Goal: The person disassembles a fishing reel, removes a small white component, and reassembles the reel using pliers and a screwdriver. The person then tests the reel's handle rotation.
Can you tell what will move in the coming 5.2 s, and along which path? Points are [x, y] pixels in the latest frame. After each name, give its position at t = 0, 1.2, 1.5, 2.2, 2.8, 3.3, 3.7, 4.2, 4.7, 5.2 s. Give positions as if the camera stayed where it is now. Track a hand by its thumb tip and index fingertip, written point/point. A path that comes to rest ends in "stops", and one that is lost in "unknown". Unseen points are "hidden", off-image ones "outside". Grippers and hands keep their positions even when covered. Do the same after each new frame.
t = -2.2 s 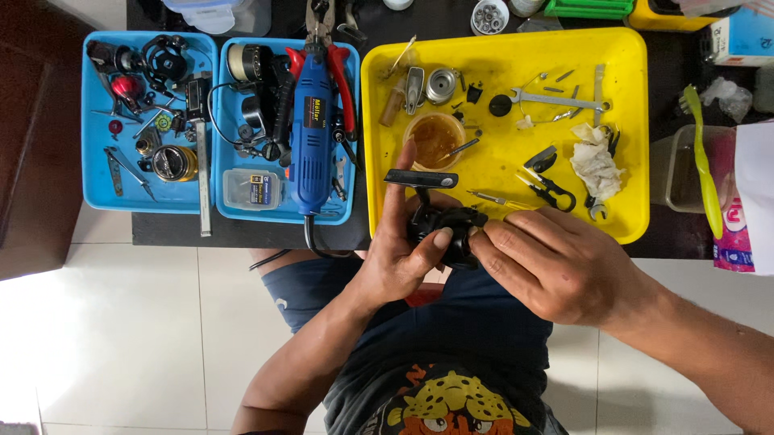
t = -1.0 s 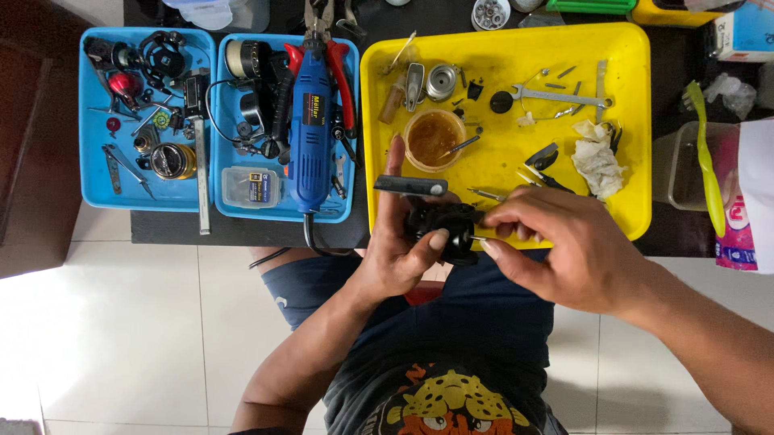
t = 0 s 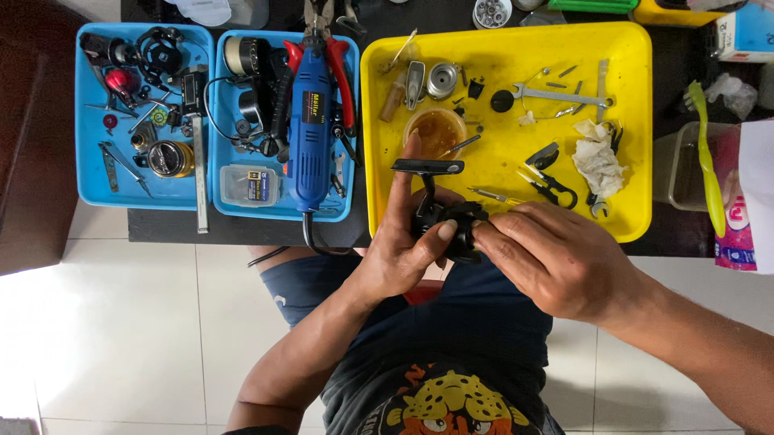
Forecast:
black spinning fishing reel: [444, 220] [453, 231] [443, 220] [446, 241] [444, 220] [452, 219] [458, 227] [457, 224] [456, 223] [463, 225]
left hand: [450, 222]/[408, 140] [458, 254]/[405, 161] [450, 233]/[402, 139] [455, 270]/[414, 177] [444, 223]/[415, 141] [451, 216]/[433, 152] [454, 218]/[463, 176] [457, 221]/[450, 157] [455, 217]/[449, 163] [458, 221]/[455, 166]
right hand: [483, 241]/[478, 226] [489, 241]/[492, 242] [477, 245]/[466, 235] [484, 242]/[478, 249] [476, 245]/[475, 231] [483, 240]/[477, 225] [482, 253]/[472, 237] [483, 248]/[488, 235] [485, 250]/[481, 241] [491, 259]/[499, 233]

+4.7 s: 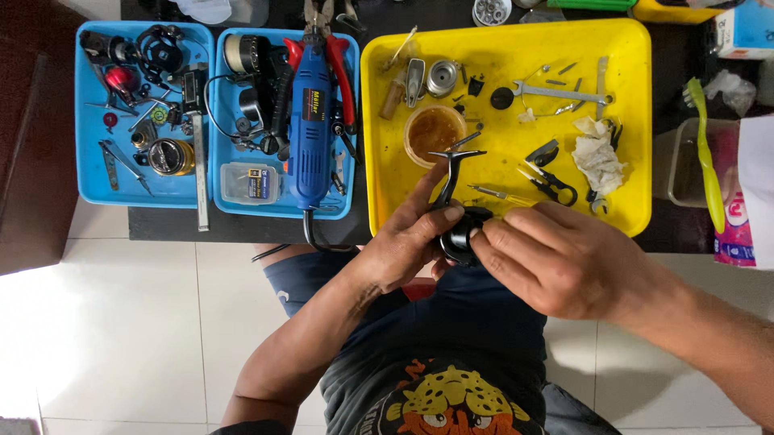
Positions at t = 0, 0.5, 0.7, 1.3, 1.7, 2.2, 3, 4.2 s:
left hand: [454, 213]/[449, 159] [458, 217]/[454, 162] [459, 218]/[455, 158] [457, 216]/[449, 157] [455, 216]/[445, 158] [463, 221]/[473, 181] [463, 219]/[467, 167] [464, 218]/[461, 161]
right hand: [485, 245]/[481, 236] [491, 254]/[499, 228] [488, 245]/[490, 234] [485, 241]/[488, 232] [483, 242]/[485, 230] [492, 257]/[482, 247] [485, 249]/[490, 236] [492, 248]/[492, 236]

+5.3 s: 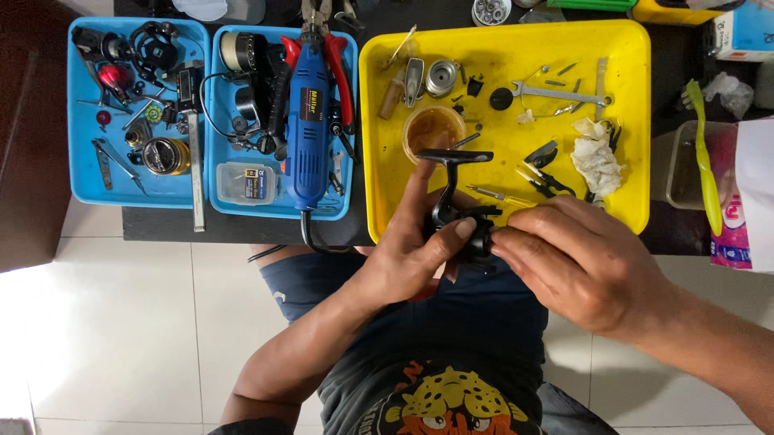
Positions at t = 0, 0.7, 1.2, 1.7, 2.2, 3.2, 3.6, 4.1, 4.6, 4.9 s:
black spinning fishing reel: [458, 220] [459, 228] [440, 220] [447, 222] [445, 219] [453, 225] [449, 228] [447, 218] stops
left hand: [466, 228]/[437, 148] [474, 249]/[412, 150] [454, 232]/[396, 145] [455, 231]/[406, 140] [452, 227]/[406, 136] [464, 240]/[404, 157] [463, 245]/[401, 158] [451, 223]/[405, 133] [454, 221]/[415, 133] [451, 225]/[404, 136]
right hand: [495, 243]/[499, 233] [501, 237]/[507, 230] [496, 244]/[493, 225] [489, 235]/[492, 227] [494, 245]/[483, 226] [495, 232]/[493, 227] [491, 228]/[495, 247] [491, 237]/[488, 216] [490, 230]/[486, 222] [487, 222]/[485, 221]

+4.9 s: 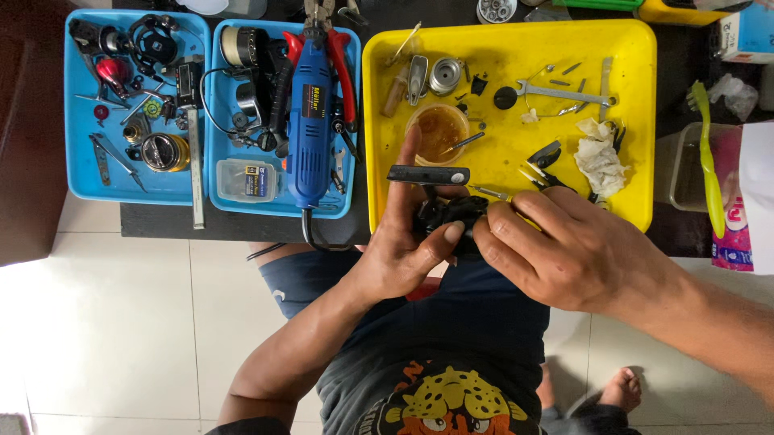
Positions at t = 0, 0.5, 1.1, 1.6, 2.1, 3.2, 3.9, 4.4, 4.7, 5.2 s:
black spinning fishing reel: [446, 217] [455, 240] [458, 224] [467, 231] [473, 239] [472, 233] [470, 218] [488, 221] [488, 220] [496, 225]
left hand: [456, 226]/[409, 135] [456, 271]/[408, 165] [445, 220]/[438, 138] [460, 228]/[447, 124] [468, 233]/[461, 133] [487, 253]/[425, 149] [465, 219]/[430, 130] [485, 217]/[476, 138] [485, 217]/[475, 137] [495, 213]/[505, 160]
right hand: [492, 223]/[490, 222] [490, 241]/[513, 243] [515, 266]/[516, 231] [498, 266]/[504, 248] [514, 276]/[505, 258] [514, 240]/[523, 242] [528, 235]/[524, 232] [516, 249]/[525, 235] [530, 250]/[519, 230] [536, 247]/[525, 235]

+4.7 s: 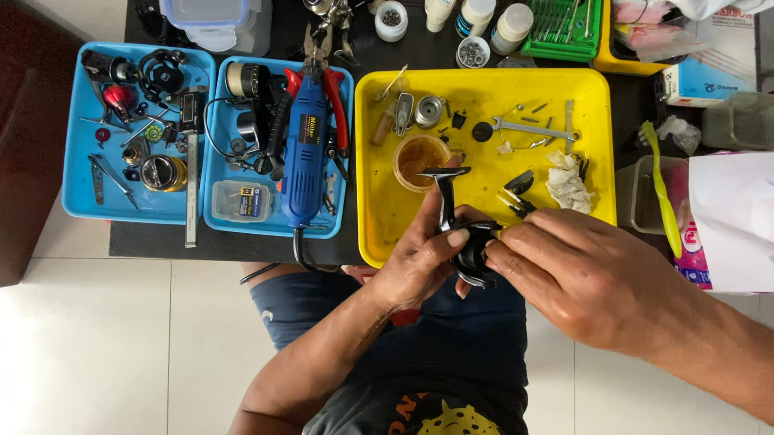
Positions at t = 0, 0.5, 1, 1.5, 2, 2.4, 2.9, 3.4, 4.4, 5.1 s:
black spinning fishing reel: [466, 237] [473, 243] [456, 233] [444, 227] [454, 256] [447, 232] [463, 240] [468, 240] [454, 229] [453, 235]
left hand: [463, 235]/[453, 165] [472, 232]/[481, 187] [462, 234]/[429, 156] [454, 232]/[413, 152] [463, 286]/[420, 212] [441, 228]/[420, 168] [460, 231]/[467, 175] [466, 232]/[474, 179] [457, 228]/[421, 157] [462, 243]/[411, 166]
right hand: [502, 262]/[492, 244] [508, 260]/[498, 250] [506, 255]/[489, 247] [491, 251]/[477, 240] [477, 250]/[492, 268] [480, 259]/[481, 226] [501, 255]/[487, 243] [496, 254]/[502, 256] [492, 239]/[481, 235] [489, 257]/[493, 240]

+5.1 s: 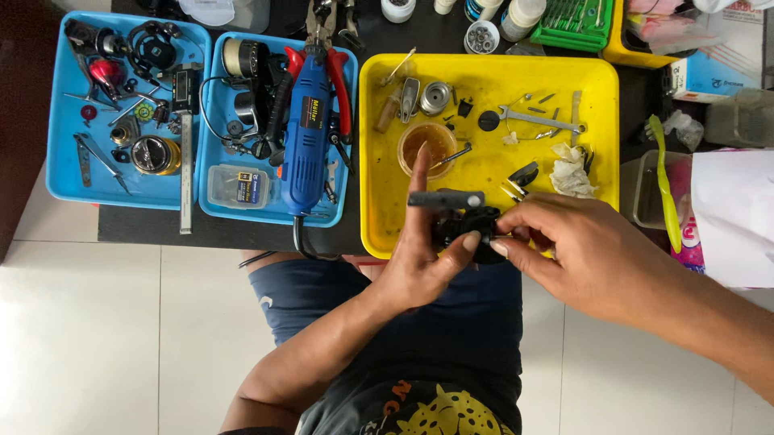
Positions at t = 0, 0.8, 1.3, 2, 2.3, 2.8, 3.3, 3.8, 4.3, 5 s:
left hand: [474, 235]/[421, 153] [471, 227]/[468, 166] [470, 228]/[467, 164] [468, 224]/[456, 162] [467, 222]/[444, 146] [468, 229]/[445, 160] [470, 228]/[457, 167] [481, 255]/[430, 163] [468, 222]/[453, 147] [474, 227]/[453, 148]
right hand: [499, 249]/[503, 232] [516, 250]/[511, 245] [513, 244]/[503, 243] [500, 241]/[498, 239] [496, 243]/[502, 234] [506, 250]/[501, 232] [511, 250]/[504, 237] [509, 246]/[507, 249] [515, 251]/[505, 230] [518, 244]/[509, 237]

